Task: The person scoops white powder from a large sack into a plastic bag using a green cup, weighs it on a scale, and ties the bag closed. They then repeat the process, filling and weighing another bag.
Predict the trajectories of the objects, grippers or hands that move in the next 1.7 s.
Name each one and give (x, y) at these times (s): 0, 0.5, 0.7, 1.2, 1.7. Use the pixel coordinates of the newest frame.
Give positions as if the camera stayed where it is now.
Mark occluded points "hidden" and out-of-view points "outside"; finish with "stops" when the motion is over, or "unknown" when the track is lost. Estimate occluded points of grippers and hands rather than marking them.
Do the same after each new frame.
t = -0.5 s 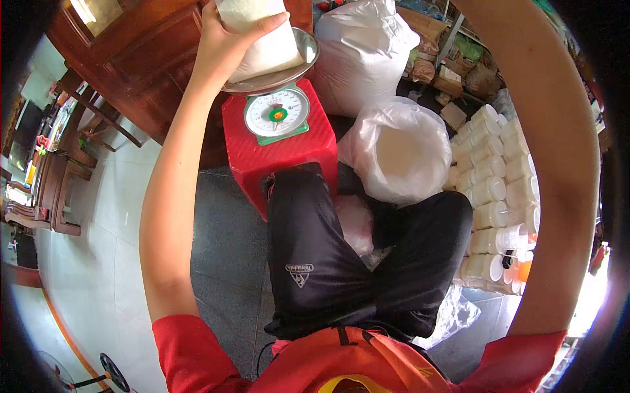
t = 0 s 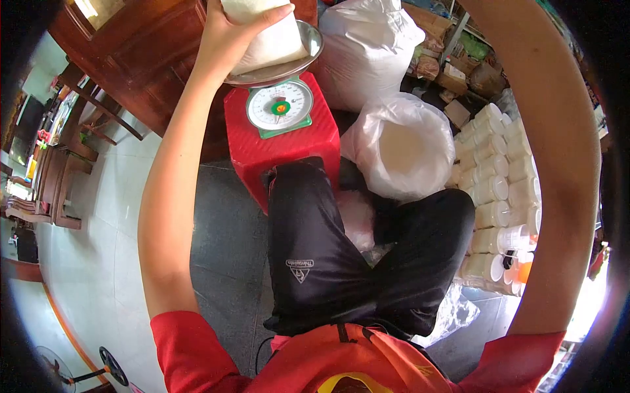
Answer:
green plastic cup: hidden hidden (409, 53) (418, 141) (416, 144)

